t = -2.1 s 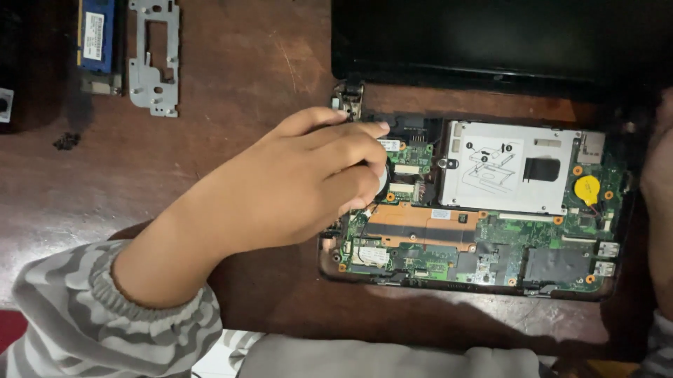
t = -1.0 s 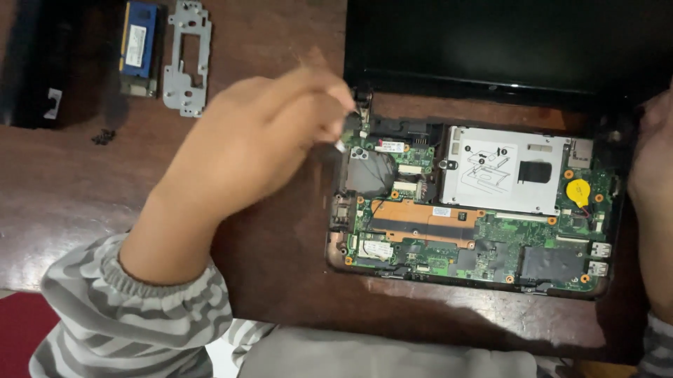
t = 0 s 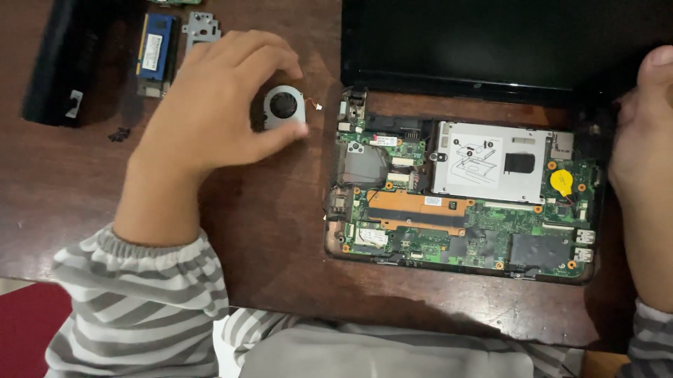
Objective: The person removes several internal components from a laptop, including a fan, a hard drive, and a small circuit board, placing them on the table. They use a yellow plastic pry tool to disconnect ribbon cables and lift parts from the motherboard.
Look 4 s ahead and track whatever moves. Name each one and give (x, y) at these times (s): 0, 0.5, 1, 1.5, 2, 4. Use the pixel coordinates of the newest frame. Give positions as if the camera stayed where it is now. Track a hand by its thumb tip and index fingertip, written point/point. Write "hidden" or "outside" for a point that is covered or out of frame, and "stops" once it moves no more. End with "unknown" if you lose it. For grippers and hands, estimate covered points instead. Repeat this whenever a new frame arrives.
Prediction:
small silver cooling fan: (282, 107) (276, 71) (276, 77) outside outside outside
left hand: (300, 130)/(293, 77) (290, 91)/(282, 53) (282, 99)/(281, 64) outside outside outside
right hand: (660, 53)/(626, 24) (660, 57)/(628, 53) (657, 50)/outside (659, 53)/outside (660, 53)/outside (657, 56)/outside

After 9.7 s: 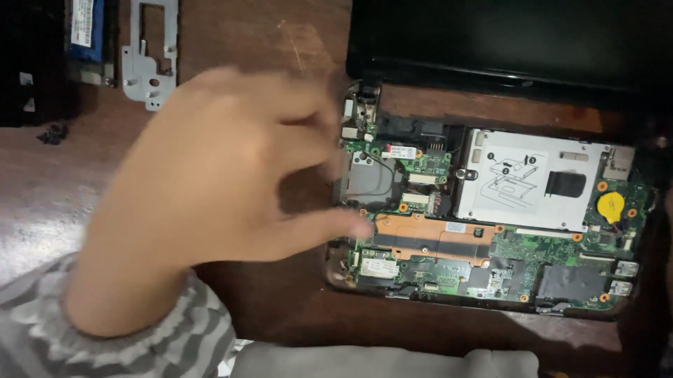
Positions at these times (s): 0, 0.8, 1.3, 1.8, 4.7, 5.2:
thin black cable with white connector: (374, 185) hidden hidden hidden (281, 181) (300, 243)
left hand: (372, 230)/(314, 179) (397, 162)/(394, 197) (401, 150)/(388, 189) (406, 151)/(407, 187) (336, 180)/(345, 200) (309, 226)/(353, 206)

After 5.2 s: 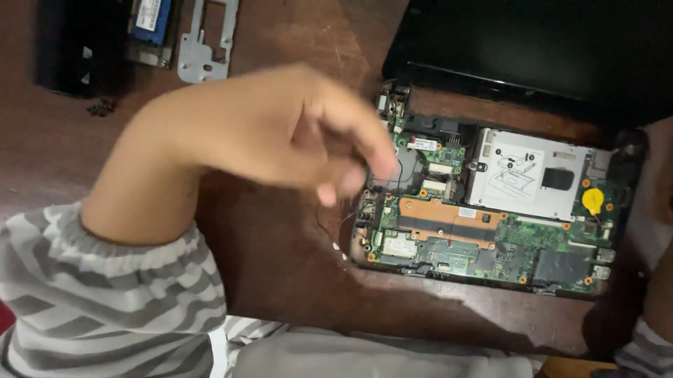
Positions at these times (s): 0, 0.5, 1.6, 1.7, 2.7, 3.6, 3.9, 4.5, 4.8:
yellow screwdriver with red cap: hidden (604, 155) (562, 115) (561, 115) (576, 150) (568, 96) (568, 104) (571, 87) (556, 124)
left hand: (356, 188)/(390, 175) (377, 143)/(390, 129) (388, 88)/(376, 126) (388, 94)/(381, 126) (402, 123)/(382, 127) (405, 138)/(386, 129) stops

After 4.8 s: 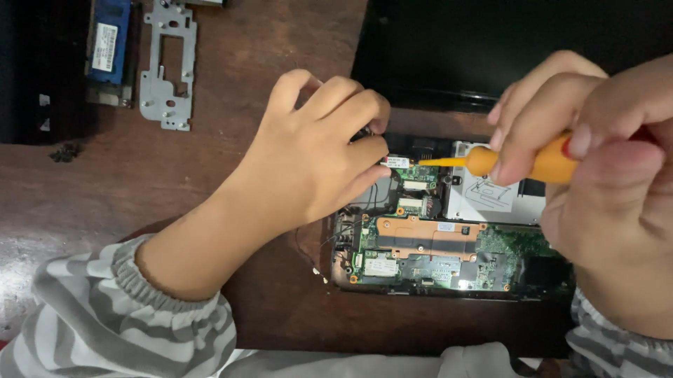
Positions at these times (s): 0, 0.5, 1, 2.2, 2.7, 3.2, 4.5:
yellow screwdriver with red cap: (520, 162) (528, 152) (513, 135) (498, 149) (491, 159) (484, 168) (506, 136)
right hand: (632, 156)/(513, 173) (551, 161)/(581, 112) (553, 152)/(552, 112) (510, 151)/(482, 133) unknown

